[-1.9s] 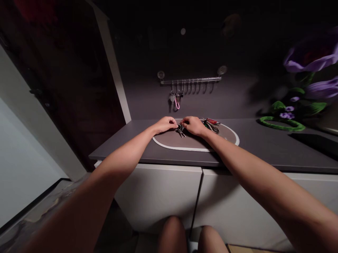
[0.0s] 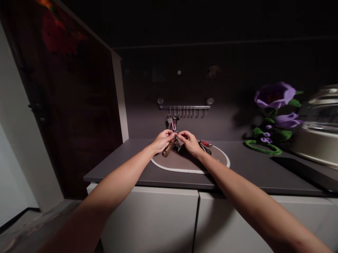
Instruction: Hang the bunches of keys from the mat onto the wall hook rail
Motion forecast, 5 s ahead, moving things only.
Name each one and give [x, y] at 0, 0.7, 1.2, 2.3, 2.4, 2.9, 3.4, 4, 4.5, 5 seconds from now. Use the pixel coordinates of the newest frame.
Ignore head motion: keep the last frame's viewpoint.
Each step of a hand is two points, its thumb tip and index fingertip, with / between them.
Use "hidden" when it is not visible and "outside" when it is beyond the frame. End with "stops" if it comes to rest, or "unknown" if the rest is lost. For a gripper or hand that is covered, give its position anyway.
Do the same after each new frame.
key bunch with long tan fob: [172, 145] [182, 125] [180, 122] [178, 124] stops
left hand: [176, 134]/[173, 134] [171, 137]/[172, 141] [171, 137]/[172, 141] [173, 142]/[176, 142] [173, 142]/[177, 142] [172, 144]/[177, 143] [172, 145]/[175, 145] [171, 142]/[171, 142] [173, 138]/[172, 138] [174, 138]/[173, 137]
right hand: [178, 135]/[179, 136] [186, 117]/[188, 118] [183, 115]/[183, 115] [181, 122]/[183, 120] [182, 123]/[184, 121] [182, 131]/[182, 128] [181, 140]/[180, 138] [179, 143]/[177, 143] [176, 140]/[174, 139] [176, 139]/[174, 139]

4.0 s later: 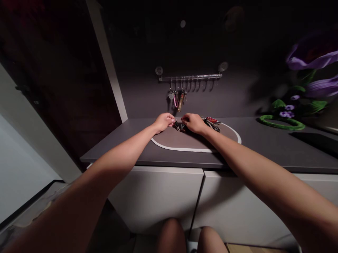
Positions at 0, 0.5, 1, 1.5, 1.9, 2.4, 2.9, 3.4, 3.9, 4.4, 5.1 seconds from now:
bunch of black-headed keys: [177, 126] [177, 121] [177, 122] [180, 119] [186, 111] [191, 93] [189, 94] stops
left hand: [174, 120]/[174, 120] [177, 115]/[175, 115] [177, 115]/[176, 115] [179, 114]/[177, 113] [179, 118]/[180, 116] [178, 117]/[179, 120] [177, 116]/[179, 120] [176, 116]/[178, 119] [179, 114]/[182, 115] [185, 114]/[185, 115] [183, 123]/[182, 124]
right hand: [183, 121]/[181, 121] [179, 117]/[177, 117] [179, 116]/[178, 117] [183, 114]/[181, 115] [188, 105]/[188, 108] [193, 85]/[193, 87] [191, 88]/[191, 88] [191, 91]/[192, 91] [192, 98]/[194, 96] [197, 105]/[196, 103] [194, 111]/[191, 109]

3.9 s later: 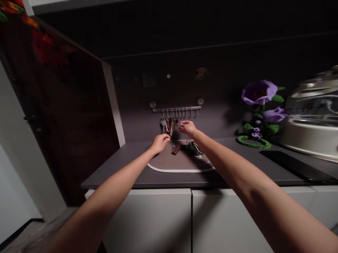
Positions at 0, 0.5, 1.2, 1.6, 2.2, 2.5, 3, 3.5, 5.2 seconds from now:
small silver key bunch: [173, 148] [173, 148] [173, 148] [170, 147] [172, 141] [173, 140] [174, 139] [181, 131] [181, 123]
left hand: [169, 139]/[171, 139] [174, 138]/[175, 138] [173, 145]/[173, 146] [171, 143]/[171, 144] [170, 137]/[171, 136] [172, 136]/[171, 135] [174, 134]/[173, 135] [174, 138]/[176, 141] [173, 138]/[174, 141]
right hand: [179, 125]/[180, 123] [183, 131]/[182, 129] [181, 136]/[179, 134] [180, 136]/[178, 135] [177, 137]/[175, 136] [175, 137]/[174, 137] [176, 136]/[176, 137] [182, 128]/[183, 130] [181, 117]/[180, 119]

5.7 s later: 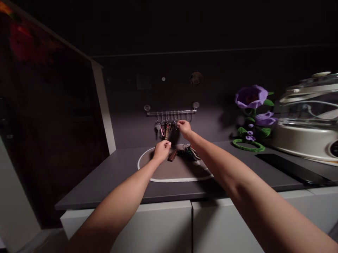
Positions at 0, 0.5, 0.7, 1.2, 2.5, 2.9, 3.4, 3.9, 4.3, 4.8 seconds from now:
key bunch with brown leather fob: [173, 155] [173, 155] [173, 155] [176, 154] [169, 148] [170, 148] [178, 145] [180, 144] [181, 140] [180, 127]
left hand: [170, 143]/[172, 146] [176, 149]/[176, 146] [177, 153]/[177, 147] [174, 152]/[174, 148] [165, 139]/[166, 137] [164, 138]/[165, 137] [172, 146]/[172, 143] [173, 144]/[174, 143] [170, 142]/[171, 147] [172, 143]/[173, 148]
right hand: [177, 123]/[176, 122] [181, 134]/[179, 132] [182, 140]/[180, 139] [180, 144]/[177, 143] [174, 149]/[173, 147] [175, 144]/[175, 145] [181, 136]/[181, 138] [182, 135]/[183, 137] [182, 132]/[183, 134] [180, 119]/[183, 122]

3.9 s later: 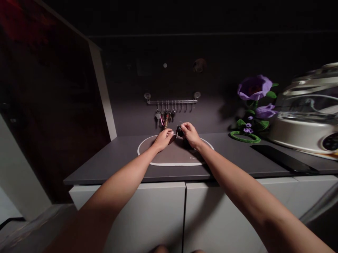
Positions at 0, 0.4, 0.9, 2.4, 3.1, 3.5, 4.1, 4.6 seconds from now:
key bunch with brown leather fob: [178, 131] [181, 129] [181, 116] [179, 119] stops
left hand: [173, 133]/[174, 132] [170, 131]/[171, 136] [171, 132]/[172, 136] [171, 132]/[172, 137] [172, 134]/[173, 138] [173, 136]/[173, 140] [183, 131]/[184, 132] [183, 135]/[184, 136]
right hand: [181, 125]/[182, 127] [181, 121]/[183, 123] [181, 108]/[183, 112] [180, 114]/[181, 114] [183, 119]/[183, 116] [192, 122]/[190, 118] [196, 130]/[195, 129] [197, 136]/[197, 136]

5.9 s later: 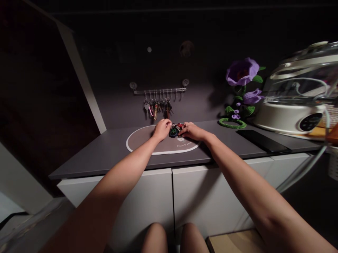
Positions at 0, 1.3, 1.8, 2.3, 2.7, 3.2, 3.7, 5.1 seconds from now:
key bunch with red tag: [180, 128] [176, 123] [174, 118] [174, 118] [168, 115] [165, 118] [166, 122] [173, 108]
left hand: [170, 124]/[172, 125] [167, 119]/[169, 120] [170, 120]/[172, 121] [172, 119]/[172, 121] [162, 113]/[162, 115] [162, 112]/[161, 113] [164, 112]/[163, 114] [162, 118]/[166, 119]
right hand: [182, 136]/[178, 136] [175, 112]/[176, 113] [176, 104]/[178, 105] [178, 103]/[180, 105] [181, 105]/[182, 106] [170, 114]/[171, 112] [167, 114]/[167, 113] [173, 96]/[174, 96]

